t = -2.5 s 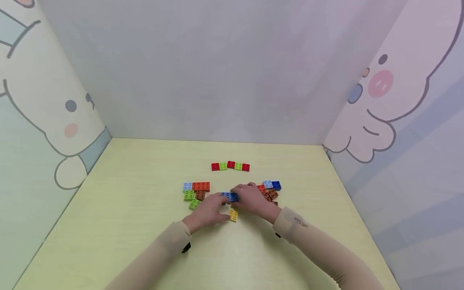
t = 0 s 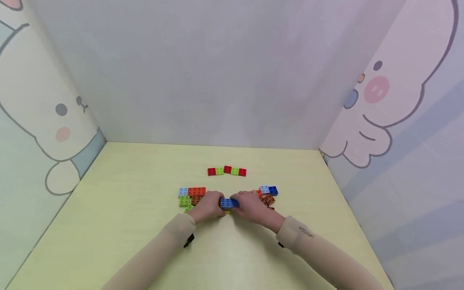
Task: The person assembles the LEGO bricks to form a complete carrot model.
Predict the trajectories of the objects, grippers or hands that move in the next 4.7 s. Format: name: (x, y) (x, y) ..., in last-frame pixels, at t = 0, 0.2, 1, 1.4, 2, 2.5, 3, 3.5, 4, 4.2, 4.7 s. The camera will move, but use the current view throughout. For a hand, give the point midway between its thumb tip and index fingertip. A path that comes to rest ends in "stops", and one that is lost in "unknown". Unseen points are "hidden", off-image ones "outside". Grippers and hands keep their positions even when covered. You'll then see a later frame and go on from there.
long orange brick: (258, 193) (258, 193) (258, 193) (258, 193) (258, 193) (258, 193) (258, 193) (258, 193) (258, 193) (258, 193) (250, 198)
right hand: (230, 208) (228, 209) (228, 209) (228, 209) (227, 210) (227, 210) (226, 210) (227, 211) (236, 207) (242, 201) (247, 200)

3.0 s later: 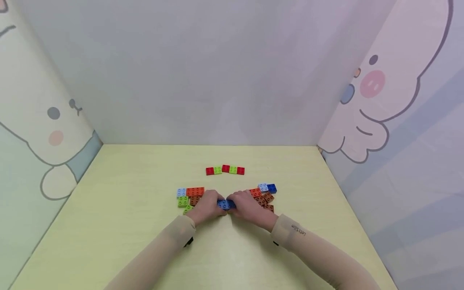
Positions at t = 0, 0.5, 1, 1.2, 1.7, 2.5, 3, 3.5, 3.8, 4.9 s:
long orange brick: (254, 193) (254, 193) (254, 193) (254, 193) (248, 196) (246, 190) (244, 190) (242, 192) (238, 195) (235, 198)
right hand: (225, 209) (226, 210) (235, 206) (241, 200) (246, 199) (241, 194) (239, 193) (236, 196) (233, 199) (229, 203)

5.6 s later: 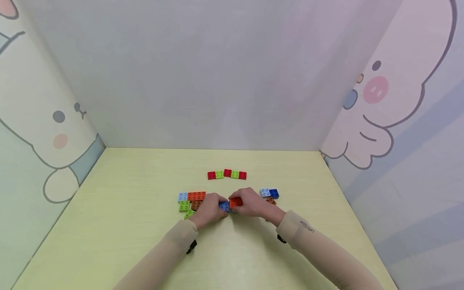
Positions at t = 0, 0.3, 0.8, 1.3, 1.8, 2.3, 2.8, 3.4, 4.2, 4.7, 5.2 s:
long orange brick: (196, 196) (196, 196) (196, 196) (196, 196) (196, 196) (196, 196) (196, 196) (199, 196) (203, 195) (202, 195) (206, 193)
left hand: (229, 213) (229, 213) (229, 213) (229, 214) (229, 214) (229, 213) (225, 211) (215, 202) (202, 198) (201, 200) (206, 197)

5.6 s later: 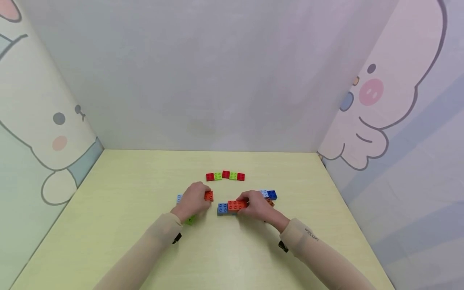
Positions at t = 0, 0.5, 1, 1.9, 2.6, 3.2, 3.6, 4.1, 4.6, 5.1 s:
long orange brick: (208, 196) (218, 204) (221, 205) (222, 205) (223, 205) (222, 205) (220, 205) stops
left hand: (209, 200) (221, 209) (224, 210) (225, 211) (225, 212) (225, 210) (225, 210) (219, 209) stops
right hand: (236, 210) (236, 210) (236, 211) (236, 211) (237, 211) (236, 211) (237, 210) (236, 210) (240, 208) (253, 201)

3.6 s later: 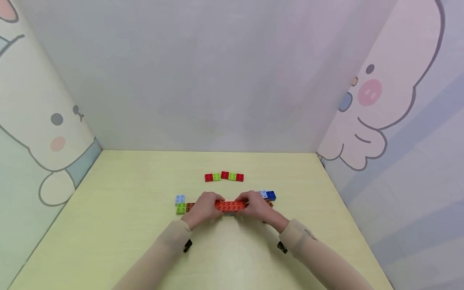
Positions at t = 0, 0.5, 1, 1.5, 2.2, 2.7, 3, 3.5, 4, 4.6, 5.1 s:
light blue square brick: (263, 194) (263, 194) hidden hidden (261, 195) (260, 194) (260, 192) (255, 192) (248, 198) (244, 199) (242, 201)
right hand: (235, 211) (235, 210) (238, 209) (251, 201) (261, 195) (258, 196) (257, 193) (252, 195) (244, 200) (239, 202) (237, 204)

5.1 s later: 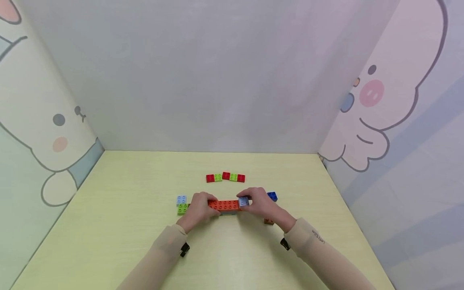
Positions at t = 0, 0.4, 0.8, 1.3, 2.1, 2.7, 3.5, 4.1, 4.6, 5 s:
left hand: (219, 210) (219, 210) (219, 210) (219, 210) (219, 210) (219, 211) (219, 210) (209, 201) (181, 198) (178, 205)

